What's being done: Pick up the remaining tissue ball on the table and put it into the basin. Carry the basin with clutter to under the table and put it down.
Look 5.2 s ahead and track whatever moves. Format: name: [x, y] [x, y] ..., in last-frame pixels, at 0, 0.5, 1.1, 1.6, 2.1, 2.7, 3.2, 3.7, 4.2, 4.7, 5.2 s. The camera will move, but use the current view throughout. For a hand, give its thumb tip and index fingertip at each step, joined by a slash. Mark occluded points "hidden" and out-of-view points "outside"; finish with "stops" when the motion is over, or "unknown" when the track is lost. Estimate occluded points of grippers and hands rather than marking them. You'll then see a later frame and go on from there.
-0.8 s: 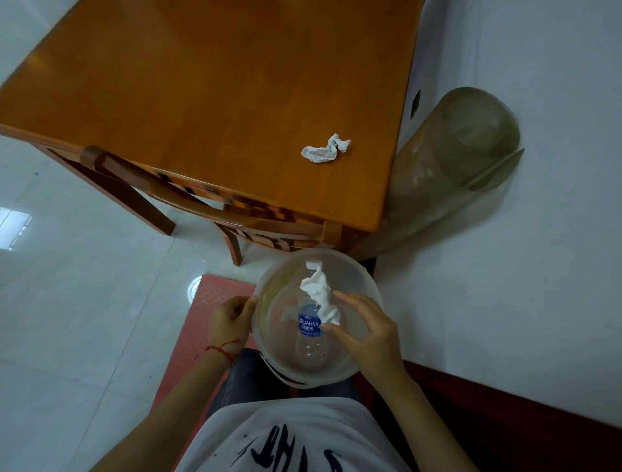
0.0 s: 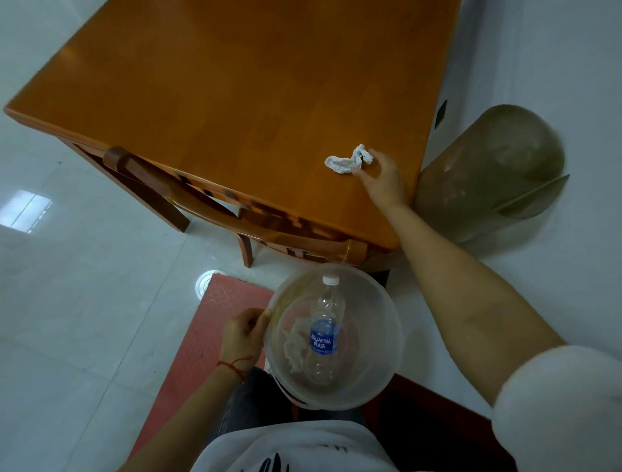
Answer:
translucent plastic basin: [332, 336] [331, 335] [324, 334] [320, 337] [325, 337] [309, 360] [214, 386] [56, 433] outside outside outside
crumpled white tissue: [348, 162] [343, 172] [362, 205] [330, 275] [299, 344] hidden hidden hidden hidden hidden hidden
crumpled white tissue: [296, 346] [293, 342] [289, 344] [292, 348] [285, 359] hidden hidden hidden hidden hidden hidden
left hand: [267, 307]/[272, 313] [265, 305]/[270, 310] [259, 307]/[266, 315] [261, 310]/[267, 320] [259, 316]/[263, 322] [234, 356]/[245, 366] [132, 403]/[144, 416] outside outside outside outside
right hand: [354, 166]/[367, 150] [345, 181]/[348, 165] [365, 215]/[369, 209] [334, 292]/[340, 272] [369, 332]/[385, 299] [370, 339]/[371, 317] [275, 341]/[274, 322] [103, 356]/[104, 339] outside outside outside

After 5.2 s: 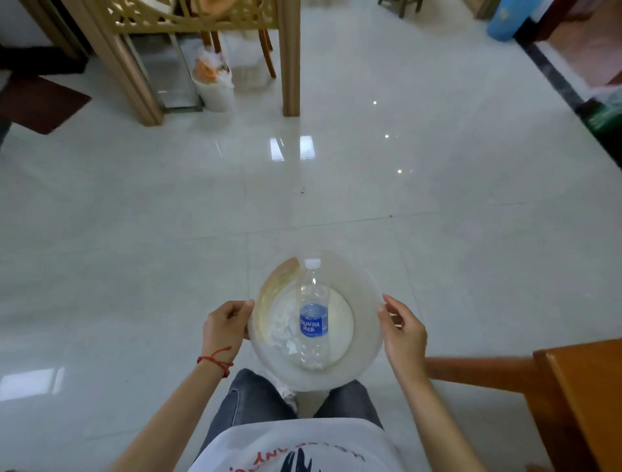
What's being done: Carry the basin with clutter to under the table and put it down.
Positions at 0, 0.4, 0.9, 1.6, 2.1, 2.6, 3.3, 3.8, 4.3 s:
translucent plastic basin: [316, 320] [343, 244] [417, 186] [518, 168] outside outside outside outside outside
left hand: [250, 300]/[256, 310] [291, 221]/[294, 231] [374, 157]/[374, 163] [502, 130]/[492, 138] [618, 140]/[605, 148] outside outside outside outside
right hand: [382, 306]/[382, 293] [401, 238]/[402, 231] [471, 196]/[472, 193] [567, 198]/[571, 202] outside outside outside outside outside

